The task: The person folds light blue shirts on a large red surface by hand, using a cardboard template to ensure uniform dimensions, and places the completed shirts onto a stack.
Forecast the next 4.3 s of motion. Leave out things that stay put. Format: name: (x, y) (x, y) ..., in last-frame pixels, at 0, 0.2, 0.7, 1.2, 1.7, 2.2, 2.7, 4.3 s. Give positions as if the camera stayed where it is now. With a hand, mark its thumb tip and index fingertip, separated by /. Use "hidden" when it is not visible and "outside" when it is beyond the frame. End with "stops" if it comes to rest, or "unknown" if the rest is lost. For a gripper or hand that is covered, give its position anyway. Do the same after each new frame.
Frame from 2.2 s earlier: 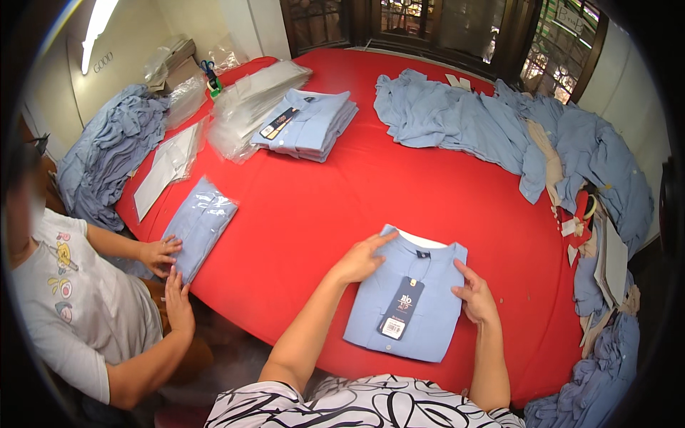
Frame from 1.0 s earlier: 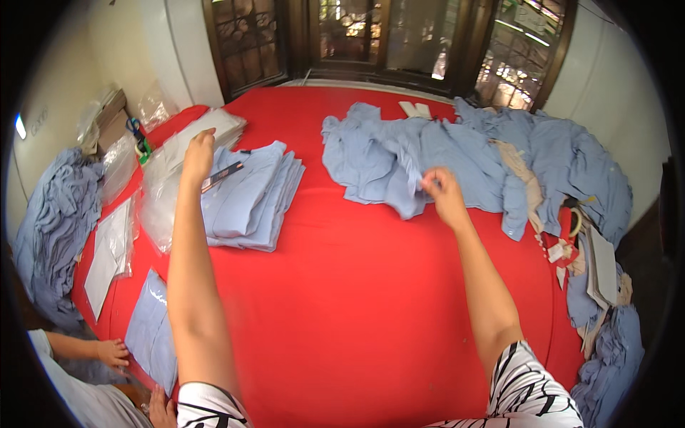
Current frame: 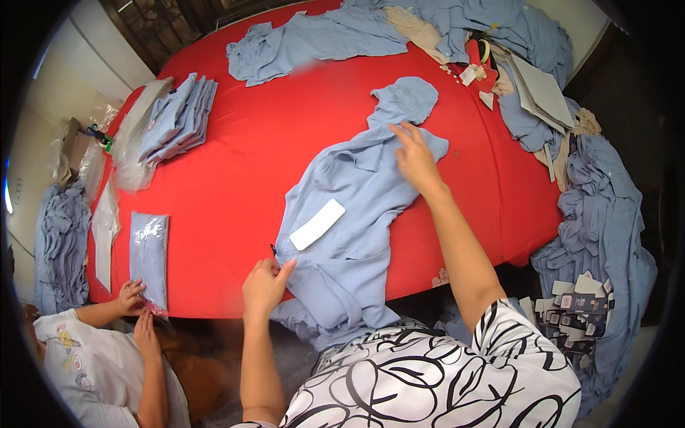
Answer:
light blue long-sleeved shirt: (348, 219) (356, 219) (475, 295) (540, 277) (385, 187) (369, 222) (369, 204) (370, 189)
left hand: (292, 267)/(274, 266) (283, 255)/(273, 254) (321, 354)/(316, 332) (200, 262)/(194, 225) (258, 213)/(234, 197) (235, 320)/(228, 310) (308, 121)/(291, 114) (264, 299)/(255, 300)
right hand: (394, 151)/(390, 133) (370, 170)/(368, 163) (555, 222)/(552, 224) (593, 108)/(588, 101) (415, 221)/(423, 204) (510, 214)/(522, 208) (483, 135)/(484, 131) (503, 239)/(511, 235)

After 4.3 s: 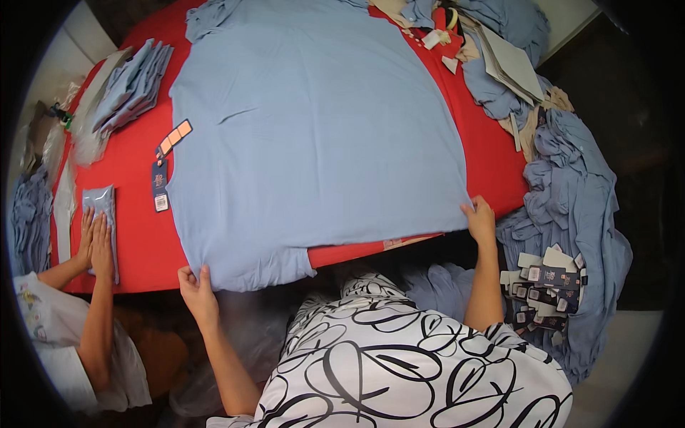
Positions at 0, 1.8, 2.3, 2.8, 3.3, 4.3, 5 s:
light blue long-sleeved shirt: (316, 144) (252, 121) (269, 146) (269, 146) (269, 146) (264, 152) (269, 137)
tan cardboard template: hidden hidden (184, 147) (206, 141) (192, 141) (191, 141) (175, 136)
left hand: (208, 266)/(200, 268) (169, 104)/(169, 103) (176, 181)/(155, 170) (168, 156)/(162, 146) (131, 158)/(124, 160) (166, 210)/(159, 206) (225, 138)/(197, 130)
right hand: (464, 205)/(473, 202) (504, 32)/(509, 26) (272, 95)/(262, 92) (255, 95)/(247, 93) (238, 96)/(226, 91) (233, 96)/(223, 91) (232, 97)/(224, 88)

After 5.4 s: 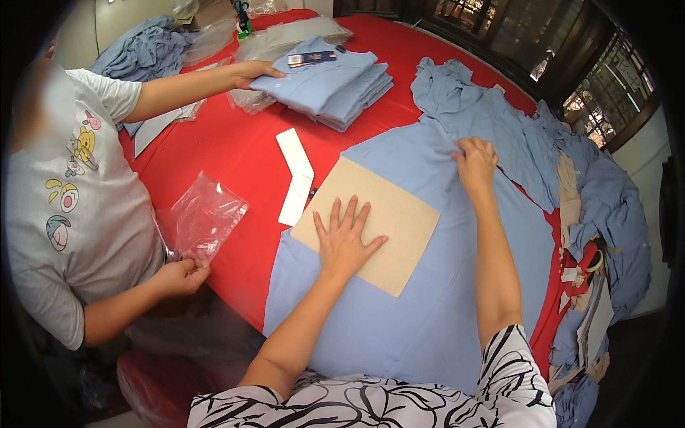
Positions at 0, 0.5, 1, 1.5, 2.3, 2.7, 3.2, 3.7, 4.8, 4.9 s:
light blue long-sleeved shirt: (423, 273) (410, 295) (422, 306) (429, 316) (414, 295) (409, 294) (414, 301) (420, 307) (397, 319) (389, 325)
left hand: (385, 238)/(367, 205) (370, 229)/(336, 191) (337, 213)/(336, 211) (336, 234)/(338, 221) (329, 198)/(335, 192) (359, 159)/(359, 159) (334, 222)/(346, 208) (314, 252)/(337, 234) (323, 251)/(334, 240) (322, 251)/(332, 240)
right hand: (455, 155)/(458, 145) (363, 216)/(355, 195) (523, 251)/(524, 242) (526, 333)/(535, 318) (371, 244)/(384, 215) (367, 246)/(382, 217) (367, 247)/(378, 216) (517, 286)/(531, 282) (346, 386)/(337, 377) (380, 362)/(383, 342)

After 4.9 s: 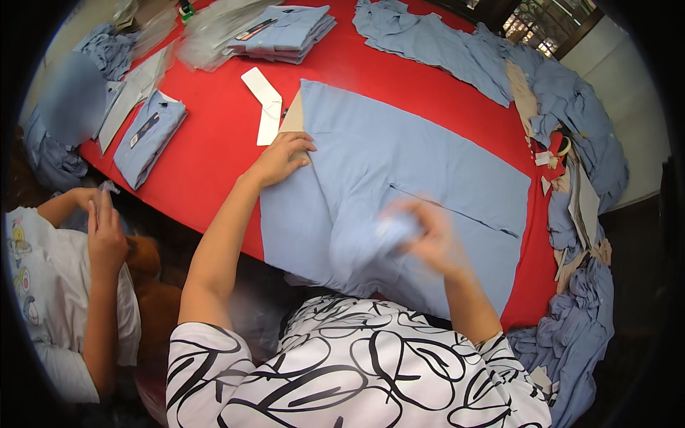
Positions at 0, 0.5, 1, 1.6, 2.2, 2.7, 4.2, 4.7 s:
light blue long-sleeved shirt: (391, 203) (405, 200) (409, 199) (406, 205) (399, 204) (406, 165) (411, 159) (402, 163)
left hand: (304, 165)/(312, 152) (304, 163)/(310, 149) (303, 165)/(312, 147) (307, 160)/(311, 144) (303, 168)/(313, 145) (305, 119)/(294, 126) (312, 119)/(305, 113) (313, 120)/(310, 108)
right hand: (395, 234)/(392, 208) (440, 225)/(452, 201) (502, 188)/(496, 178) (503, 217)/(513, 207) (337, 293)/(333, 280) (429, 159)/(438, 150) (519, 210)/(527, 204) (409, 55)/(409, 45)

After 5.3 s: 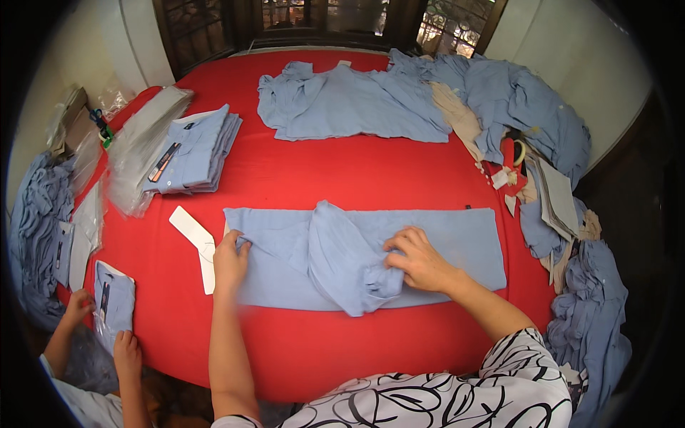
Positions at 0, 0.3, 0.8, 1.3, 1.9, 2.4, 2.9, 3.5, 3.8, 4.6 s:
light blue long-sleeved shirt: (362, 259) (364, 259) (365, 261) (371, 261) (358, 261) (337, 261) (296, 254) (305, 274) (315, 281) (328, 244)
tan cardboard template: (224, 239) (224, 239) (224, 239) (224, 239) (224, 239) (224, 239) (224, 239) (224, 239) (224, 239) (331, 290)
left hand: (244, 245)/(239, 237) (236, 245)/(238, 234) (232, 247)/(241, 238) (241, 253)/(248, 243) (377, 284)/(376, 261) (399, 270)/(399, 258) (272, 224)/(263, 211) (255, 283)/(243, 282) (347, 310)/(338, 288) (284, 289)/(276, 286)
right hand: (402, 264)/(389, 264) (425, 266)/(413, 265) (444, 280)/(435, 281) (479, 260)/(481, 248) (428, 258)/(435, 247) (434, 261)/(438, 260) (412, 276)/(404, 263) (366, 265)/(367, 256) (374, 261)/(373, 252) (391, 264)/(381, 249)

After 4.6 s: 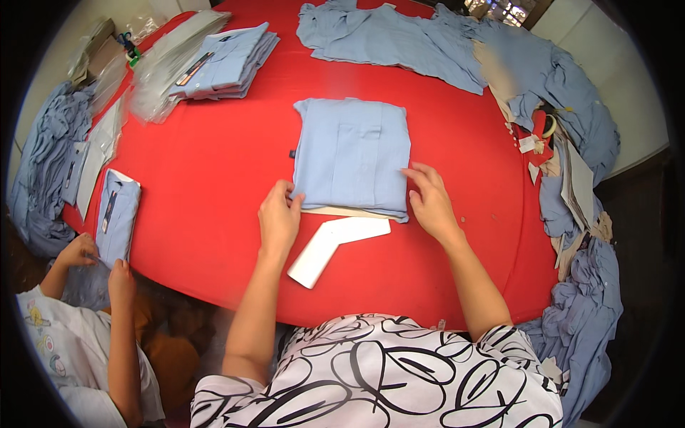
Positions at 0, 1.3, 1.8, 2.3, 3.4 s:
light blue long-sleeved shirt: (352, 157) (354, 161) (357, 161) (356, 162) (354, 220)
left hand: (299, 196)/(290, 192) (323, 107)/(304, 106) (319, 129)/(306, 130) (311, 214)/(295, 210) (307, 159)/(305, 144)
right hand: (412, 192)/(404, 175) (369, 181)/(393, 154) (399, 200)/(415, 185) (404, 209)/(415, 209) (411, 163)/(417, 155)

